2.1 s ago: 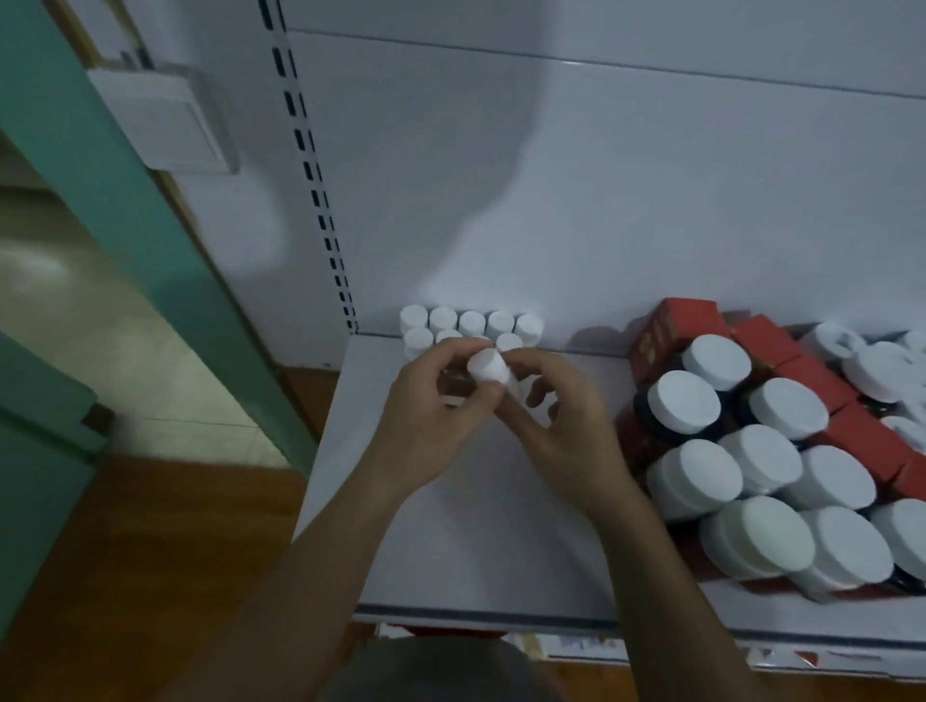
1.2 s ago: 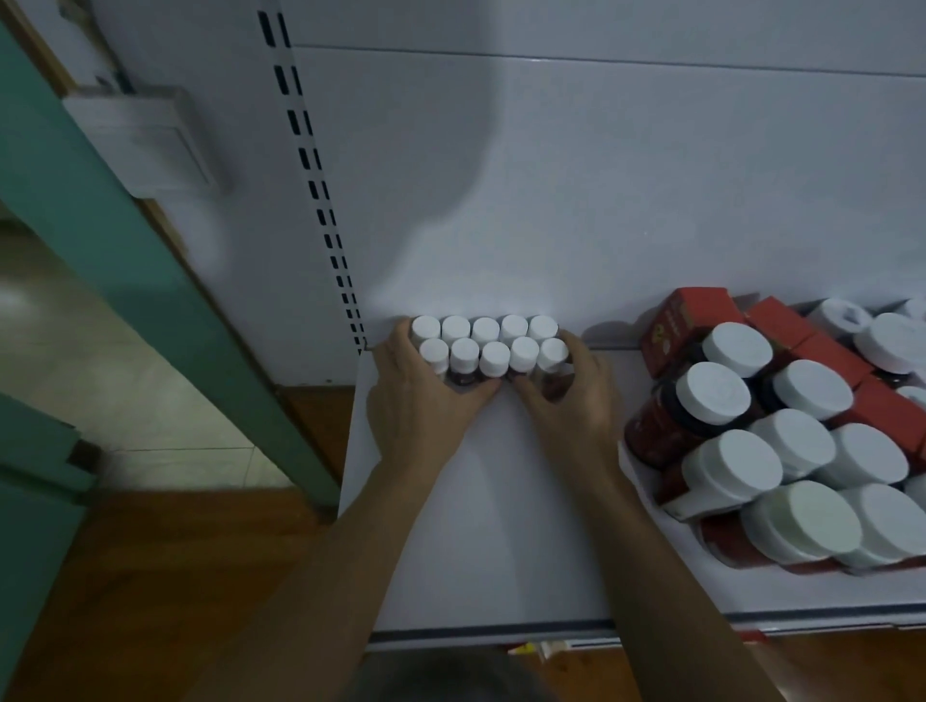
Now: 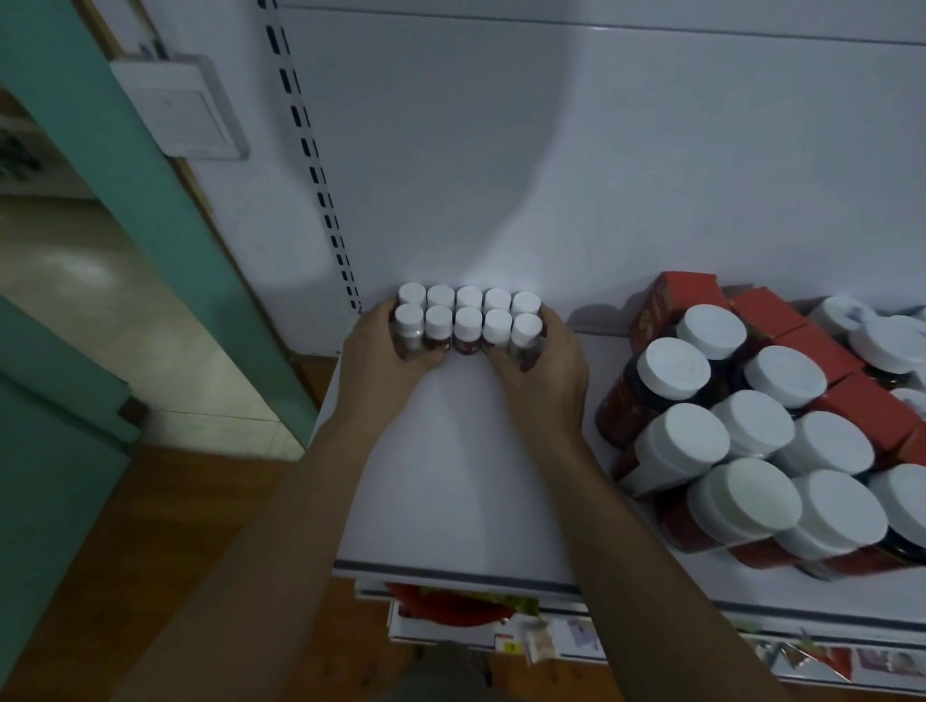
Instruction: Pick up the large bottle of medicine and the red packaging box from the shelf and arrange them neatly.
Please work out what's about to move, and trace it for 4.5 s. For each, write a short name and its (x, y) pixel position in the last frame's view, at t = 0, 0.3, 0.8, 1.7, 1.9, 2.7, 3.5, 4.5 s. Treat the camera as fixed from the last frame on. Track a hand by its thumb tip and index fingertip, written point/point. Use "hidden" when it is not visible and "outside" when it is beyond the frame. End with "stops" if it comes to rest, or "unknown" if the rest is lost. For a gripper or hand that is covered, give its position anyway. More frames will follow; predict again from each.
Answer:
large dark bottle with red label and white cap: (654, 389) (654, 389) (654, 389) (654, 389) (655, 372) outside outside outside
large white bottle with red label: (673, 450) (673, 450) (673, 450) (673, 450) (676, 446) outside outside outside
left hand: (447, 354)/(416, 300) (438, 351)/(406, 303) (423, 346)/(406, 305) (592, 422)/(589, 377) (704, 506)/(703, 413) outside outside outside
right hand: (488, 339)/(524, 313) (499, 348)/(548, 309) (517, 342)/(526, 309) (698, 311)/(691, 277) (651, 352)/(663, 327) outside outside outside

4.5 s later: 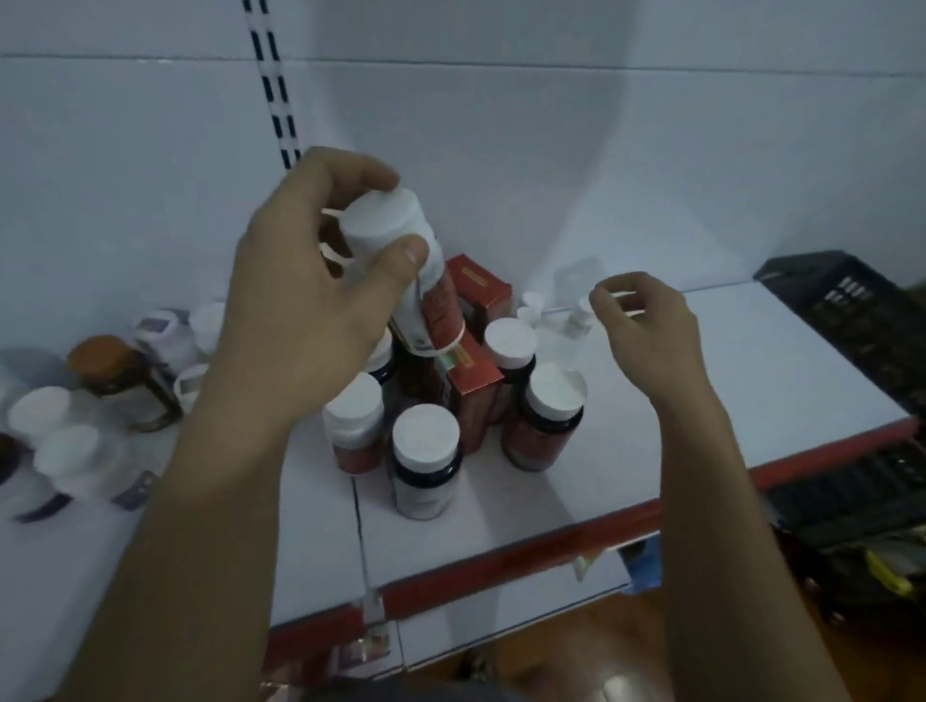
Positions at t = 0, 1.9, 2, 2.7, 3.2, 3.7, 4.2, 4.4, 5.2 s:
small white bottle with barcode: (582, 317) (262, 295) (39, 351) hidden hidden hidden outside outside outside
left hand: (409, 239)/(392, 181) outside unknown
right hand: (598, 291)/(596, 288) (289, 292)/(259, 261) (42, 327)/outside unknown

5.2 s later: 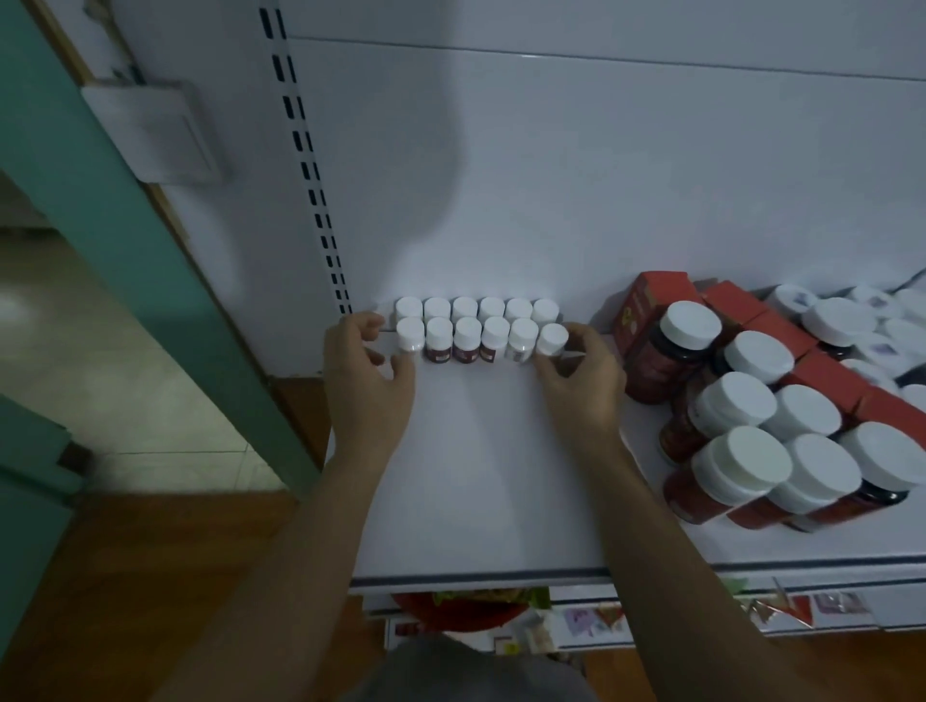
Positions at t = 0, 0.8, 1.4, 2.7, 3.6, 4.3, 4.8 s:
large dark bottle with red label and white cap: (673, 349) (673, 349) (673, 349) (574, 393) outside outside outside
large white bottle with red label: (721, 412) (721, 412) (721, 412) (690, 374) outside outside outside
left hand: (402, 355)/(382, 322) (419, 354)/(400, 342) (440, 365)/(410, 360) (588, 375)/(600, 334) outside outside outside
right hand: (538, 350)/(556, 327) (519, 354)/(538, 327) (520, 362)/(543, 332) (691, 363)/(734, 366) outside outside outside

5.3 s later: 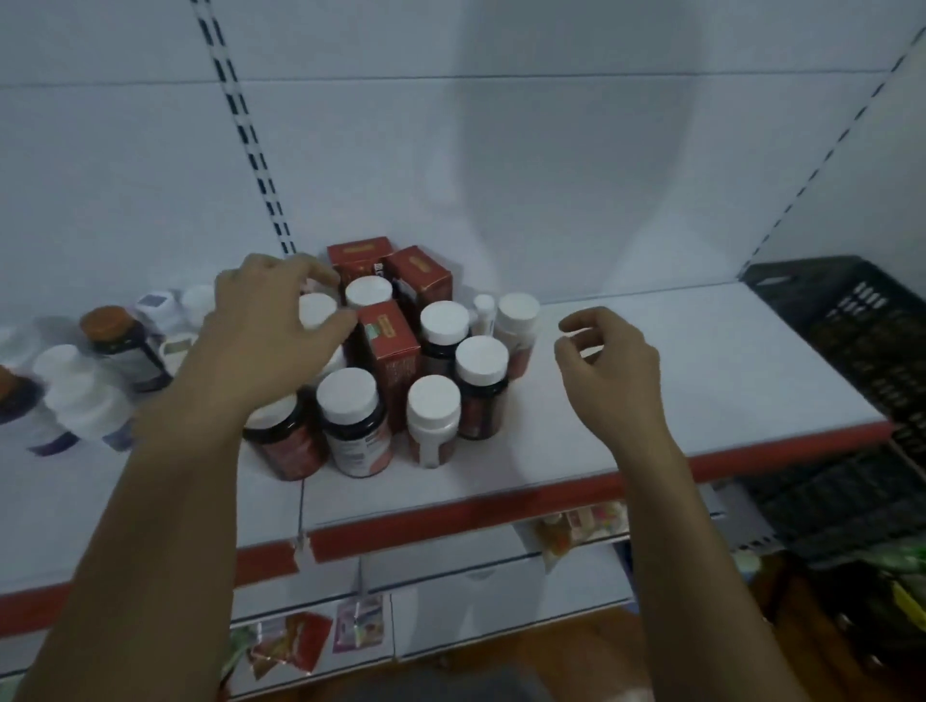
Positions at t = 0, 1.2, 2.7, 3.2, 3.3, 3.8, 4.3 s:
small white bottle with yellow label: (483, 313) (483, 313) (275, 361) hidden hidden hidden hidden
small white bottle with dark red label: hidden (498, 268) (394, 373) outside outside outside outside
left hand: (354, 315)/(340, 289) (460, 301)/(443, 246) (288, 376)/(257, 327) unknown
right hand: (566, 337)/(562, 327) (489, 272)/(481, 270) (337, 319)/(312, 266) outside outside outside outside

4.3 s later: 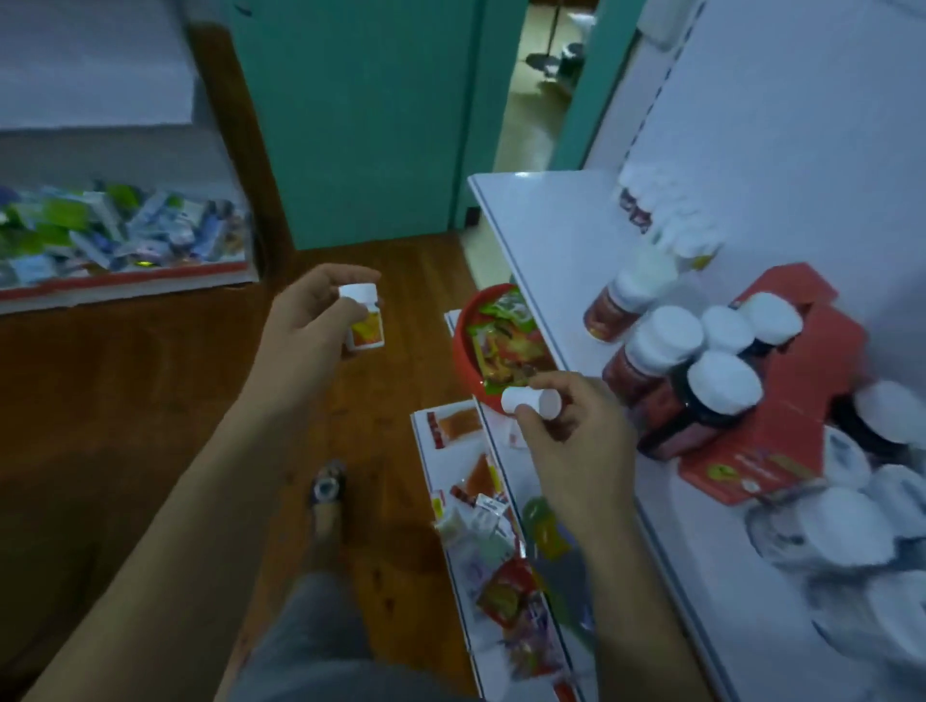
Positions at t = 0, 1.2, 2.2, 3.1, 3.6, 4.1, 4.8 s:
small white bottle with yellow label: (362, 316) (612, 160) (673, 205) (701, 265) (700, 261) (700, 261) hidden
small white bottle with dark red label: (531, 402) (646, 191) (726, 253) stops
large white and red bottle with cream cap: (629, 292) (629, 292) (629, 292) (629, 292) (629, 292) (636, 294) (686, 245)
red packaging box: (783, 287) (783, 287) (783, 287) (783, 287) (783, 287) (766, 289) (753, 295)
left hand: (359, 302)/(381, 282) (616, 148)/(630, 128) (671, 185)/(697, 171) (606, 220)/(633, 225) (605, 250)/(621, 260) (635, 289)/(686, 280) (708, 243)/(726, 214)
right hand: (521, 405)/(530, 387) (642, 185)/(667, 169) (647, 200)/(681, 197) (674, 284)/(712, 269) (701, 186)/(725, 171) (772, 255)/(799, 255) (768, 290)/(775, 263)

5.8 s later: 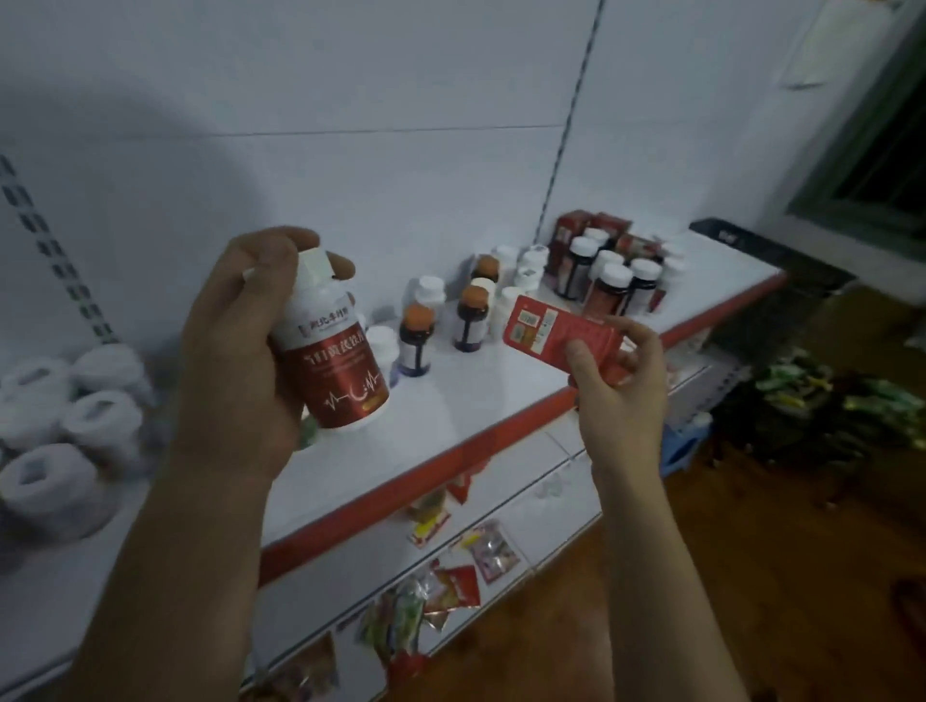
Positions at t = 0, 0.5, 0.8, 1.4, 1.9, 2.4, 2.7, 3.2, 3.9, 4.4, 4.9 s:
large white and red bottle with cream cap: (327, 340) (593, 297) (591, 271) (583, 268) (582, 270) (582, 270) hidden hidden hidden hidden hidden
red packaging box: (563, 336) (705, 334) (695, 299) (718, 264) (727, 257) hidden hidden hidden hidden hidden hidden
large dark bottle with red label and white cap: outside outside outside outside outside outside outside outside outside outside (194, 473)
left hand: (284, 251)/(315, 254) (597, 256)/(584, 258) (605, 261)/(590, 247) (608, 259)/(589, 252) (568, 294)/(551, 286) (423, 443)/(384, 434) (176, 622)/(106, 624) outside outside outside outside
right hand: (581, 334)/(611, 318) (703, 342)/(723, 317) (685, 299)/(704, 271) (704, 265)/(710, 253) (648, 239)/(631, 234) (495, 325)/(478, 315) (333, 451)/(305, 439) outside outside outside (175, 390)/(182, 390)

